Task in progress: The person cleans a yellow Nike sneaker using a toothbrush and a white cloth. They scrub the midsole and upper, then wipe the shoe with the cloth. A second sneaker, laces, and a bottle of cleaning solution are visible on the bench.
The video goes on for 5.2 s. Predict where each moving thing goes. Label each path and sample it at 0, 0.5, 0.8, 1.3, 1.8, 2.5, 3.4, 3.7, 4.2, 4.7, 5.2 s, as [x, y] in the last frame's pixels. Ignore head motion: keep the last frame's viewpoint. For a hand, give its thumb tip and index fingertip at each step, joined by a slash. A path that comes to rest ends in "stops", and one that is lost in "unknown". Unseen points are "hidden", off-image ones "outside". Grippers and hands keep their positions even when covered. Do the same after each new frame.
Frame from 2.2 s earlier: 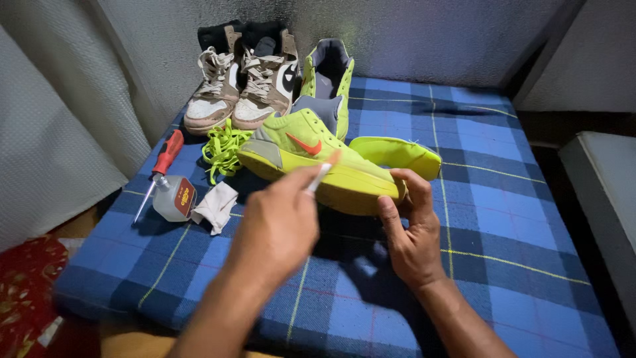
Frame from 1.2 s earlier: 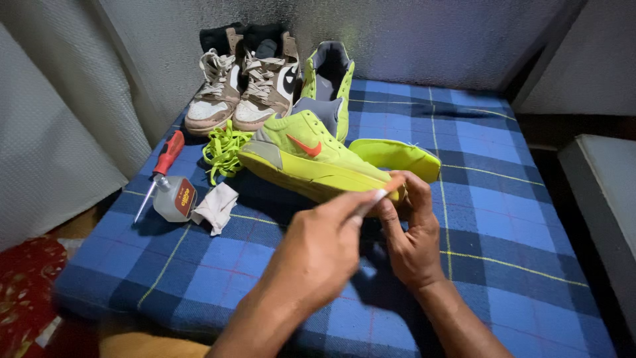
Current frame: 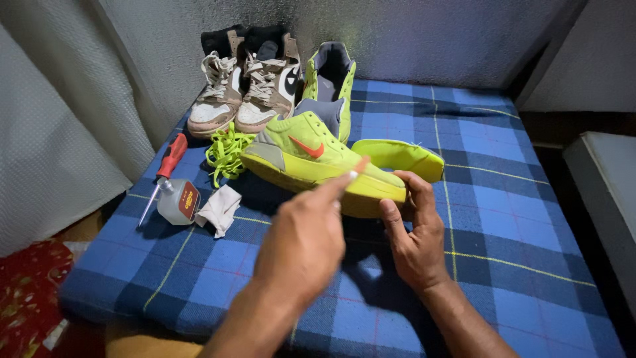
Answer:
white and orange toothbrush: [340, 190] [305, 185] [353, 200] [298, 188] [338, 193] [354, 199] [300, 185] [355, 206] [276, 191] [272, 191] [341, 206]
left hand: [338, 203]/[358, 161] [304, 186]/[313, 166] [344, 218]/[360, 187] [295, 190]/[305, 165] [332, 204]/[355, 167] [344, 222]/[369, 165] [296, 191]/[306, 164] [342, 223]/[358, 190] [272, 200]/[277, 174] [271, 196]/[276, 171] [334, 218]/[347, 190]
right hand: [383, 203]/[396, 177] [383, 202]/[393, 176] [383, 203]/[395, 174] [383, 201]/[395, 173] [384, 203]/[396, 176] [375, 201]/[392, 177] [370, 203]/[392, 175] [372, 202]/[392, 174] [365, 208]/[391, 173] [363, 208]/[393, 173] [368, 205]/[389, 173]

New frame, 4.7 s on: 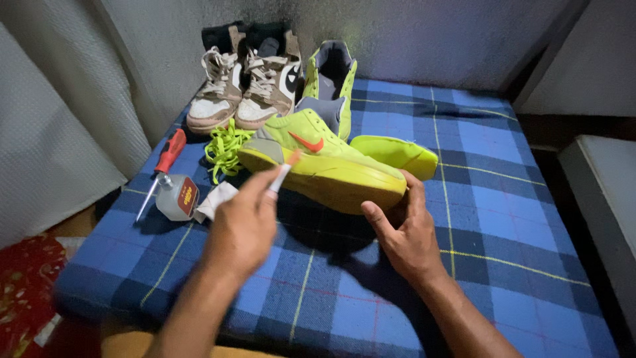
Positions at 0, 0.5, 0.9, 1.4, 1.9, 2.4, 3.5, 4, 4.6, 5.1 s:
white and orange toothbrush: [274, 187] [345, 203] [275, 186] [301, 187] [341, 200] [325, 188] [323, 191] [341, 195] [314, 184] [347, 195]
left hand: [273, 192]/[278, 167] [338, 215]/[351, 187] [278, 187]/[283, 162] [297, 190]/[303, 171] [335, 206]/[346, 181] [327, 185]/[330, 159] [321, 194]/[328, 169] [341, 197]/[350, 172] [313, 185]/[319, 161] [343, 198]/[354, 172]
right hand: [365, 205]/[395, 171] [370, 202]/[392, 171] [376, 201]/[392, 174] [377, 200]/[391, 174] [379, 196]/[390, 171] stops

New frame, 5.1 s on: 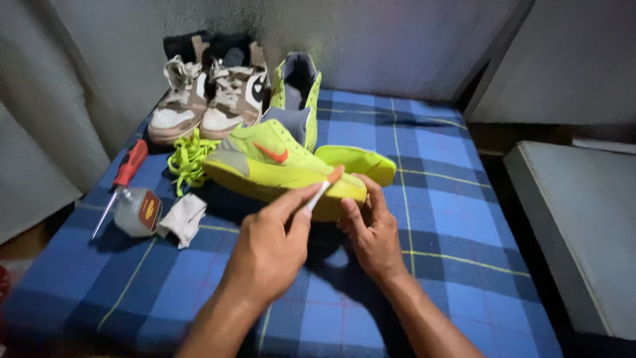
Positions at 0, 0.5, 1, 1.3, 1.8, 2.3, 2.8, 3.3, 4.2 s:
white and orange toothbrush: [311, 204] [305, 201] [263, 196] [296, 199] [236, 198] [300, 206] [287, 200] [221, 195] [271, 195]
left hand: [307, 207]/[317, 182] [303, 205]/[308, 173] [261, 204]/[264, 176] [296, 199]/[300, 173] [234, 206]/[239, 182] [297, 208]/[306, 183] [283, 206]/[285, 179] [221, 198]/[224, 172] [267, 199]/[273, 172]
right hand: [345, 202]/[355, 178] [343, 201]/[351, 176] [348, 201]/[357, 171] [344, 204]/[353, 170] [344, 204]/[359, 170] [344, 202]/[358, 169] [347, 200]/[359, 171] [345, 201]/[351, 179] [349, 189]/[345, 177]

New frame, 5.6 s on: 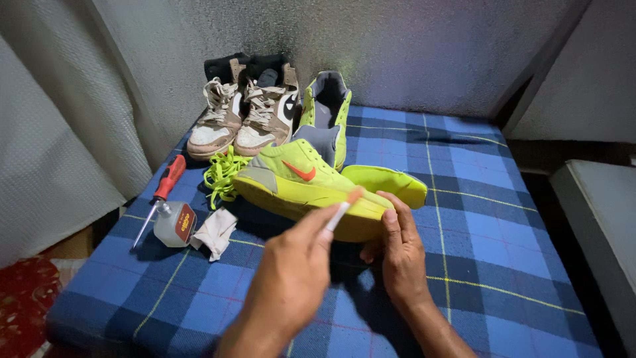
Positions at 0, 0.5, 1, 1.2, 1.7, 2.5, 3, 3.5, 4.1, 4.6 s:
white and orange toothbrush: [331, 225] [337, 226] [286, 214] [290, 214] [312, 223] [293, 216] [297, 215] [296, 212] [328, 226] [273, 208]
left hand: [327, 230]/[334, 206] [335, 229]/[342, 205] [285, 217]/[288, 198] [288, 218]/[292, 199] [309, 228]/[315, 203] [291, 223]/[294, 202] [293, 221]/[296, 194] [294, 218]/[297, 194] [323, 232]/[332, 207] [271, 212]/[276, 194]

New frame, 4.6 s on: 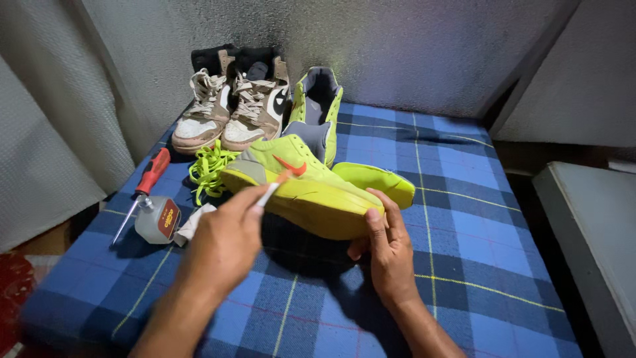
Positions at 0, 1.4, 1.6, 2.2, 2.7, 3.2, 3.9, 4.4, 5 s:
white and orange toothbrush: [261, 202] [309, 214] [328, 229] [270, 201] [274, 209] [245, 255] stops
white cloth: [194, 223] [194, 223] [194, 223] [194, 223] [194, 223] [194, 223] [194, 223] [194, 223] [209, 216]
left hand: [260, 206]/[265, 188] [306, 221]/[311, 194] [325, 233]/[332, 209] [269, 208]/[270, 188] [272, 212]/[278, 191] [246, 225]/[229, 190] [236, 106]/[234, 132] [214, 106]/[214, 131] [223, 235]/[214, 212]

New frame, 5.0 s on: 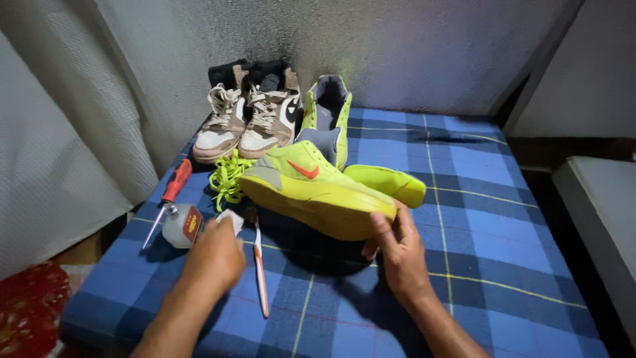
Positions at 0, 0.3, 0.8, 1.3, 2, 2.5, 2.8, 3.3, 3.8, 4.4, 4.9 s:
yellow Nike sneaker: [315, 190] [315, 190] [314, 193] [315, 188] [317, 194] [318, 195] [324, 197] stops
white cloth: [228, 223] [231, 225] [272, 177] [369, 192] [313, 182] [354, 188] [406, 220] [351, 208] [397, 224] [372, 206] [384, 212]
left hand: [241, 241]/[232, 220] [236, 238]/[225, 221] [268, 188]/[274, 182] [369, 211]/[377, 197] [307, 186]/[313, 182] [354, 197]/[357, 186] [410, 229]/[409, 217] [345, 202]/[353, 197] [404, 229]/[397, 218] [371, 206]/[371, 201] [387, 219]/[384, 207]
right hand: [375, 214]/[374, 197] [363, 223]/[378, 198] [374, 219]/[374, 204] [385, 214]/[376, 201] [382, 216]/[374, 204] [372, 226]/[372, 205] [388, 236]/[387, 209] [397, 231]/[384, 213] [402, 231]/[391, 208] [398, 234]/[387, 213] [400, 233]/[387, 213]

